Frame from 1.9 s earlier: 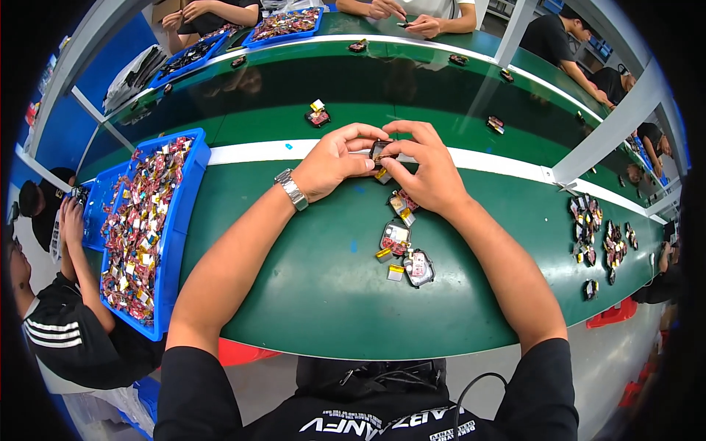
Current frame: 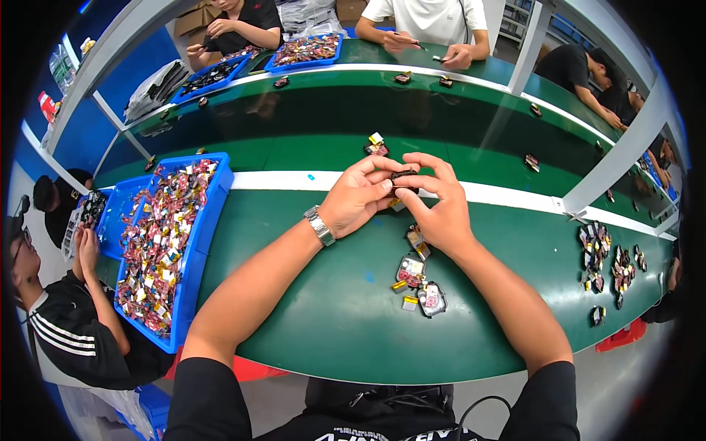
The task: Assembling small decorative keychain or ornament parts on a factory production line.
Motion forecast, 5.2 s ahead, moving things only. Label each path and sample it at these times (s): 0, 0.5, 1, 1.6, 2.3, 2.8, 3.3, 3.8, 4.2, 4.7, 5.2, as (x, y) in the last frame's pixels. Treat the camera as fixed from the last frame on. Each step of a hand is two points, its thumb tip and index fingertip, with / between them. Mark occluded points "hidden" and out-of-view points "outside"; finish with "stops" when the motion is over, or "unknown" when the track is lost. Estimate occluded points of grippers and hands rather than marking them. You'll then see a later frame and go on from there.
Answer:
black casing with red circuit board and battery: (404, 181) (409, 183) (395, 181) (408, 176) (426, 177) (433, 179) (417, 182) (415, 183) (471, 150) (489, 156) (523, 169)
black casing with red circuit board and battery: (376, 148) (376, 148) (376, 148) (376, 148) (376, 148) (376, 148) (376, 148) (376, 148) (376, 148) (472, 156) (396, 195)
left hand: (390, 182)/(397, 167) (387, 182)/(391, 167) (400, 181)/(406, 170) (383, 178)/(386, 167) (378, 177)/(382, 164) (382, 175)/(387, 164) (389, 177)/(392, 167) (389, 180)/(392, 172) (383, 174)/(386, 163) (387, 178)/(393, 173) (386, 173)/(398, 175)
right hand: (403, 193)/(400, 184) (402, 192)/(397, 183) (412, 196)/(405, 183) (398, 198)/(396, 183) (396, 194)/(390, 179) (403, 188)/(404, 179) (401, 188)/(404, 179) (400, 184)/(402, 174) (469, 147)/(475, 144) (458, 164)/(473, 141) (404, 207)/(396, 166)

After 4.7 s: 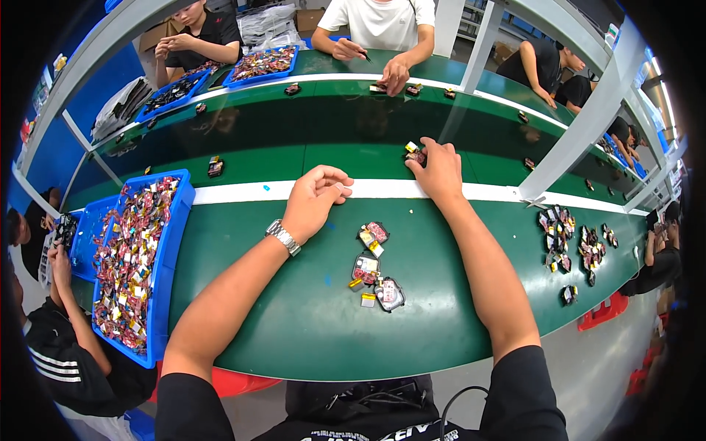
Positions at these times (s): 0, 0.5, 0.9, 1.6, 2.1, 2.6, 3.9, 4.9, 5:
black casing with red circuit board and battery: (462, 150) (527, 154) stops
black casing with red circuit board and battery: (416, 155) (345, 199) (346, 184) (349, 191) (350, 187) (347, 191) (347, 186) (356, 197) (348, 203)
left hand: (338, 184)/(344, 179) (336, 179)/(349, 180) (336, 181)/(345, 168) (340, 188)/(349, 176) (344, 194)/(351, 172) (340, 193)/(350, 176) (340, 187)/(345, 172) (341, 192)/(347, 179) (340, 198)/(346, 186)
right hand: (410, 165)/(423, 142) (355, 210)/(345, 171) (361, 201)/(350, 189) (353, 203)/(356, 195) (353, 195)/(357, 191) (351, 202)/(354, 194) (347, 198)/(344, 186) (602, 341)/(634, 306) (597, 345)/(624, 323)

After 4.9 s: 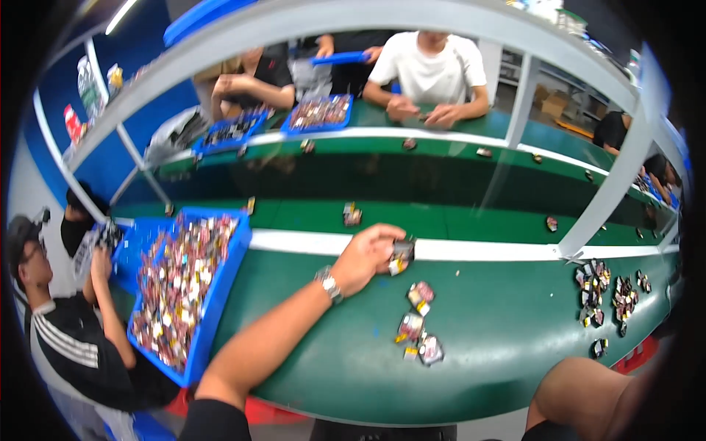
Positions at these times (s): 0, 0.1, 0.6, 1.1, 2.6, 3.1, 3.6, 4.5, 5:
right hand: (624, 386)/(657, 348) (620, 390)/(647, 365) (624, 387)/(651, 361) (614, 364)/(647, 341) (400, 253)/(396, 243) (400, 250)/(398, 241) (405, 250)/(402, 239) (403, 255)/(406, 248) (402, 257)/(405, 248)

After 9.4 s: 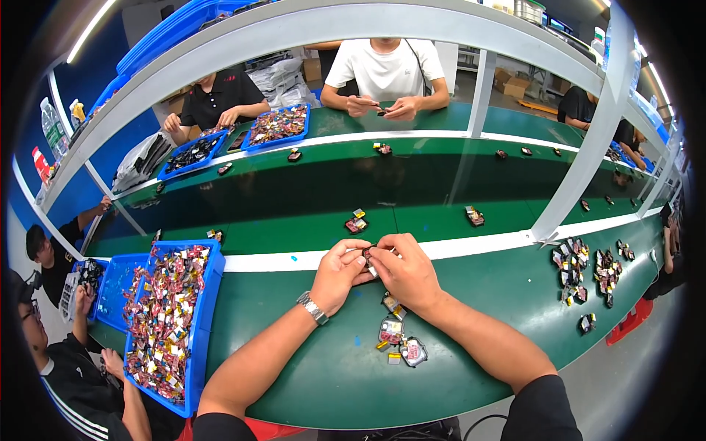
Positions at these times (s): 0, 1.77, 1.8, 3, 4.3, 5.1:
black casing with red circuit board and battery: (368, 257) (444, 225) (441, 224) (499, 216) stops
black casing with red circuit board and battery: (474, 216) (474, 216) (474, 216) (369, 268) (374, 260) (370, 261)
left hand: (364, 257)/(367, 245) (376, 352)/(336, 280) (379, 345)/(342, 278) (358, 246)/(376, 249) (368, 266)/(374, 245) (364, 261)/(368, 246)
right hand: (376, 261)/(375, 253) (445, 215)/(451, 212) (443, 216)/(448, 213) (386, 275)/(371, 247) (380, 267)/(379, 262) (377, 270)/(372, 263)

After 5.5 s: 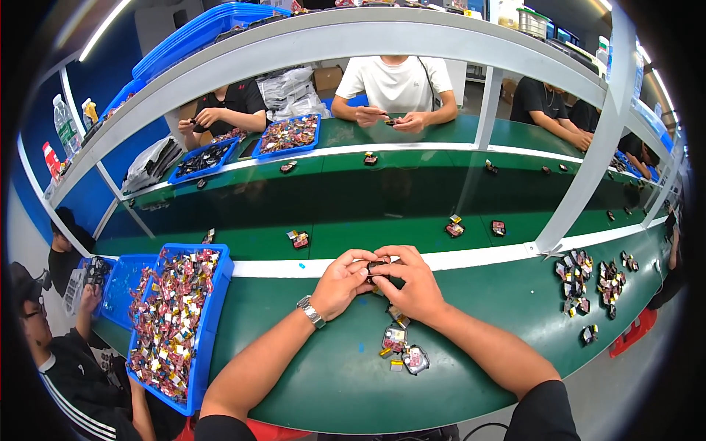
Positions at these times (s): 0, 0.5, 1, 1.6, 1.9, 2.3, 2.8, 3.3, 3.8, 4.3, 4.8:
black casing with red circuit board and battery: (378, 270) (379, 270) (377, 271) (378, 271) (378, 273) (378, 271) (377, 271) (373, 270) (373, 270) (373, 269) (430, 229)
right hand: (381, 278)/(375, 271) (381, 278)/(376, 269) (379, 281)/(374, 273) (379, 281)/(375, 274) (380, 283)/(371, 274) (382, 281)/(373, 273) (380, 283)/(372, 273) (382, 275)/(378, 267) (379, 275)/(380, 267) (379, 274)/(380, 265) (428, 236)/(432, 222)

